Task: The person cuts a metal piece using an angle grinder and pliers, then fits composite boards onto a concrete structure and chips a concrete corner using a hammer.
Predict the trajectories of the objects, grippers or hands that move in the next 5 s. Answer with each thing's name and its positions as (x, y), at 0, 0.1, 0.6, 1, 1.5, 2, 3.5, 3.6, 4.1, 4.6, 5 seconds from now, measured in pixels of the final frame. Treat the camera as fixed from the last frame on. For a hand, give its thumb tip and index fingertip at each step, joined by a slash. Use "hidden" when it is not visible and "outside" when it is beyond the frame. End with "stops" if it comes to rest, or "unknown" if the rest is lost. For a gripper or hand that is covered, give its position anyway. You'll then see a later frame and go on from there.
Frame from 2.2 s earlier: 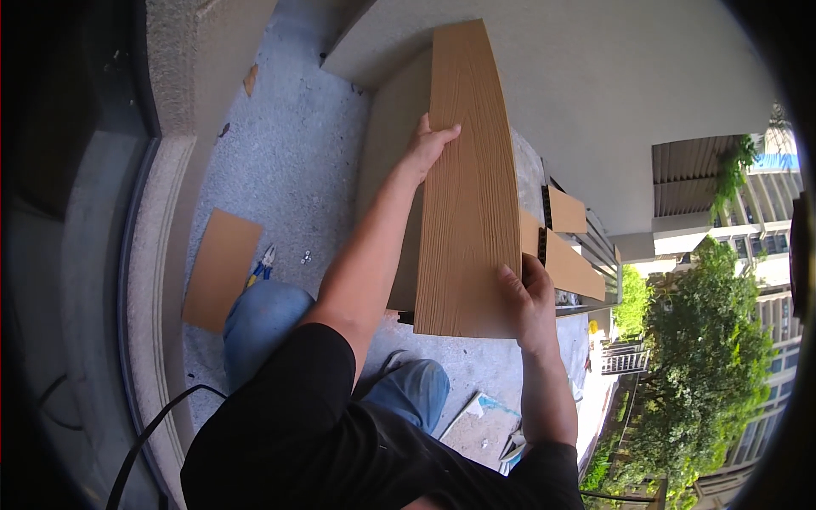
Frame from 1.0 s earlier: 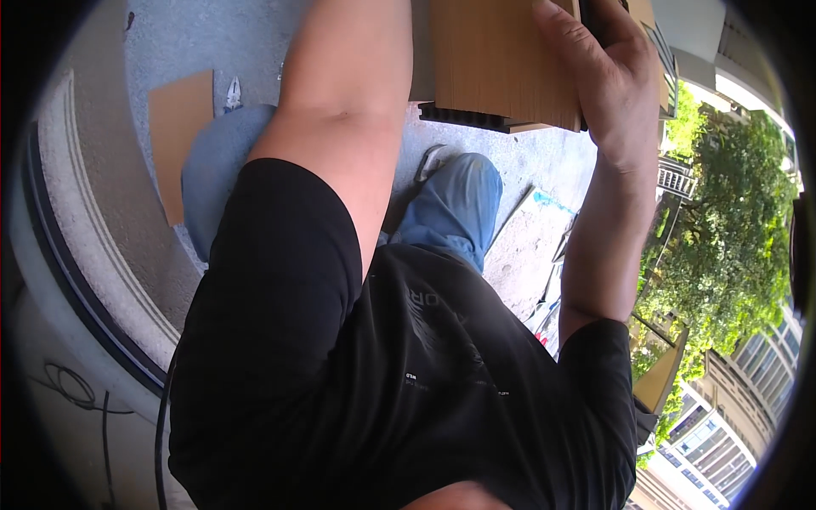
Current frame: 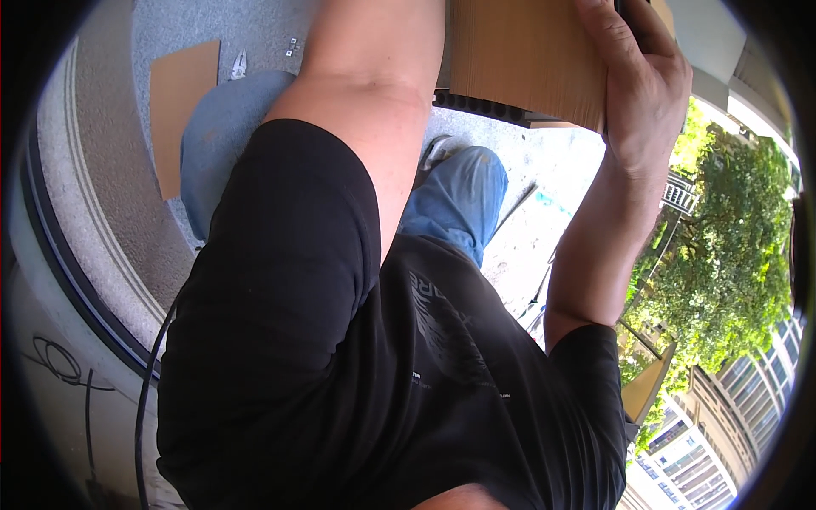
long wood-grain composite board: (523, 54) (523, 53) (502, 40) outside outside outside (485, 38) (486, 38) (482, 49) (490, 49) (490, 49)
right hand: outside outside outside (496, 19)/outside (520, 7)/outside (516, 0)/outside (537, 115)/(558, 72) (541, 116)/(563, 75) (540, 118)/(553, 90) (545, 110)/(554, 84) (555, 111)/(553, 82)

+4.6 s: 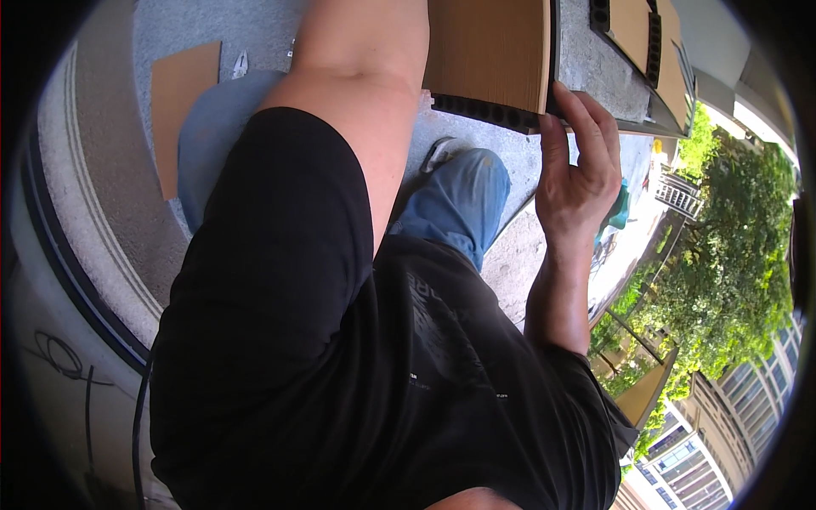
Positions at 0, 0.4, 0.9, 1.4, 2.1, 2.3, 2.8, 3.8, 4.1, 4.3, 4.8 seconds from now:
long wood-grain composite board: (490, 51) (490, 51) (490, 46) (498, 41) outside outside outside (487, 34) (479, 24) outside outside
right hand: (544, 116)/(554, 88) (555, 116)/(553, 86) (543, 64)/(568, 28) outside outside outside outside outside outside outside outside

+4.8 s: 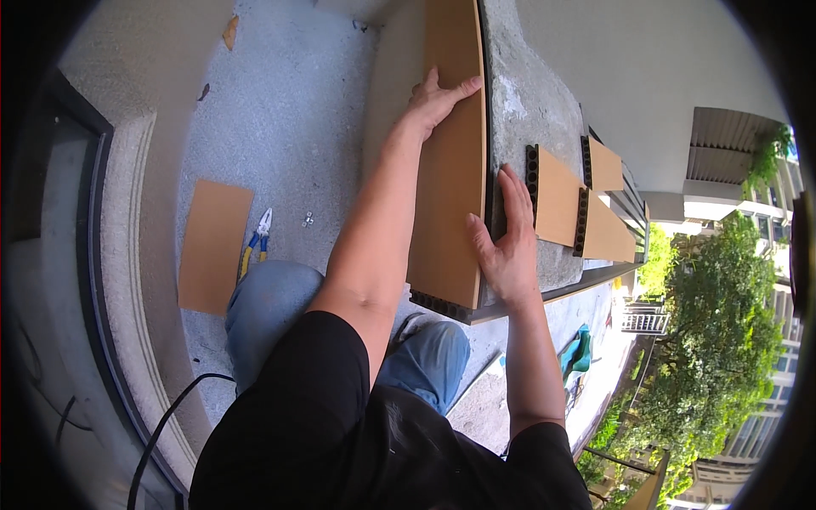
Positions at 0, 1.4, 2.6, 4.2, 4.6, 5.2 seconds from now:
long wood-grain composite board: (451, 150) (475, 143) (464, 219) (421, 210) (418, 204) (428, 221)
left hand: (480, 84)/(432, 74) (495, 89)/(442, 72) (497, 75)/(443, 66) (469, 47)/(474, 62) (489, 63)/(487, 76) (488, 62)/(482, 68)

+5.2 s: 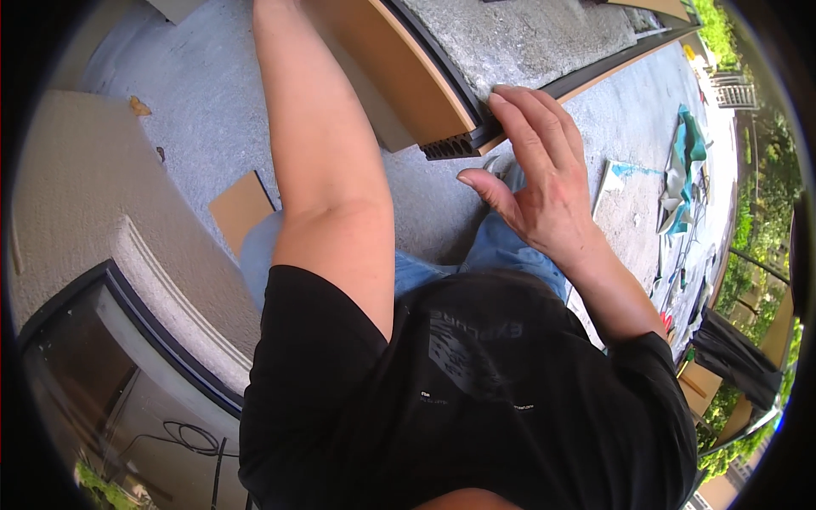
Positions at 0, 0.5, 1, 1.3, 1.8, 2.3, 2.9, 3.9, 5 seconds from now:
long wood-grain composite board: (402, 70) (423, 60) (438, 69) (441, 73) (442, 71) (443, 67) (445, 43) outside outside
right hand: (478, 164)/(499, 105) (482, 164)/(495, 103) (474, 154)/(494, 97) (475, 156)/(494, 99) (473, 157)/(493, 98) (483, 162)/(493, 102) (516, 91)/(514, 56) outside outside

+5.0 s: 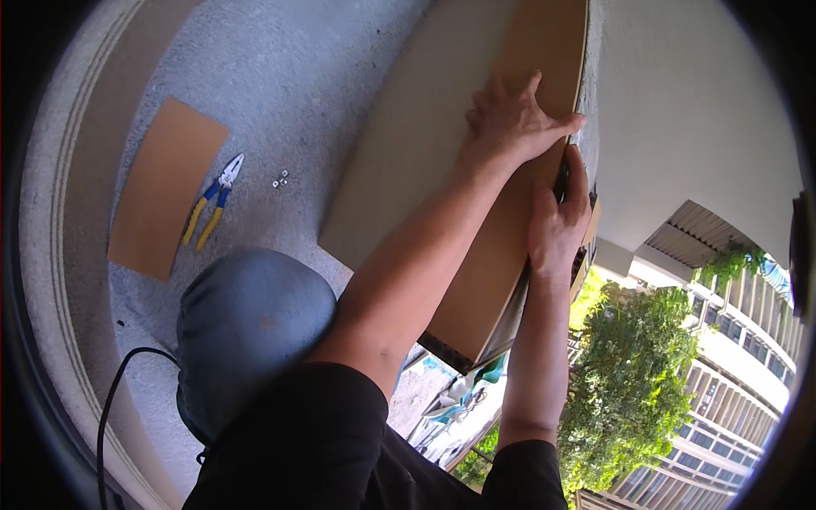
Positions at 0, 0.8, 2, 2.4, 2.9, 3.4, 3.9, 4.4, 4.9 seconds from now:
long wood-grain composite board: (525, 178) (521, 183) (307, 115) (260, 78) (250, 88) (258, 73) (272, 65) stops
claw hammer: hidden hidden hidden hidden (335, 330) (472, 368) (694, 185) outside outside
left hand: (579, 130)/(527, 79) (573, 128)/(524, 77) (389, 81)/(353, 42) (303, 101)/(287, 42) (278, 122)/(263, 64) (276, 57)/(278, 29) (280, 58)/(283, 28) (278, 60)/(284, 30) (274, 62)/(281, 32)
right hand: (548, 182)/(570, 146) (547, 184)/(568, 146) (459, 371)/(464, 360) (369, 320)/(373, 314) (348, 314)/(351, 313) (466, 372)/(468, 368) (686, 218)/(689, 209) (633, 14)/outside (626, 5)/outside

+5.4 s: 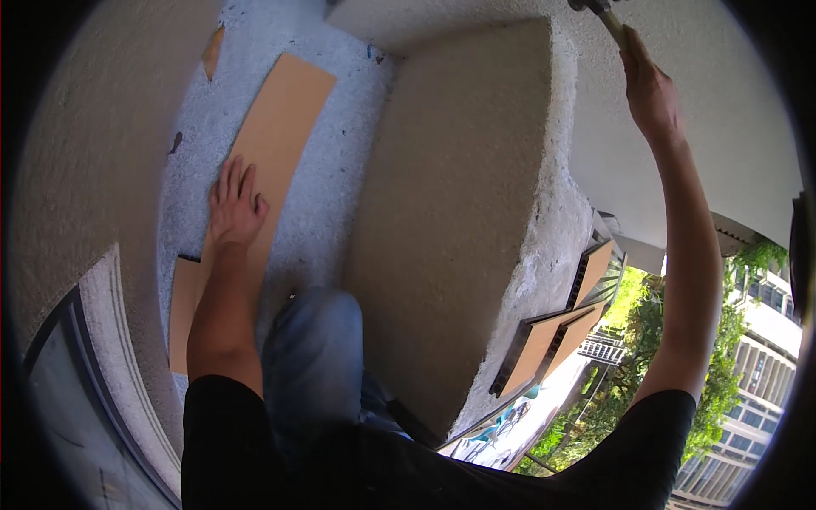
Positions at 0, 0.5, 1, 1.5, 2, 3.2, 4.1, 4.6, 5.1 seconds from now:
claw hammer: (612, 25) (588, 37) (585, 32) (586, 36) (593, 64) (599, 120) (590, 87) (601, 99) (584, 174)
right hand: (625, 53)/(622, 27) (602, 63)/(600, 45) (601, 63)/(595, 40) (598, 59)/(595, 38) (587, 62)/(594, 56) (597, 135)/(603, 122) (593, 90)/(603, 80) (594, 104)/(603, 96) (576, 190)/(589, 176)

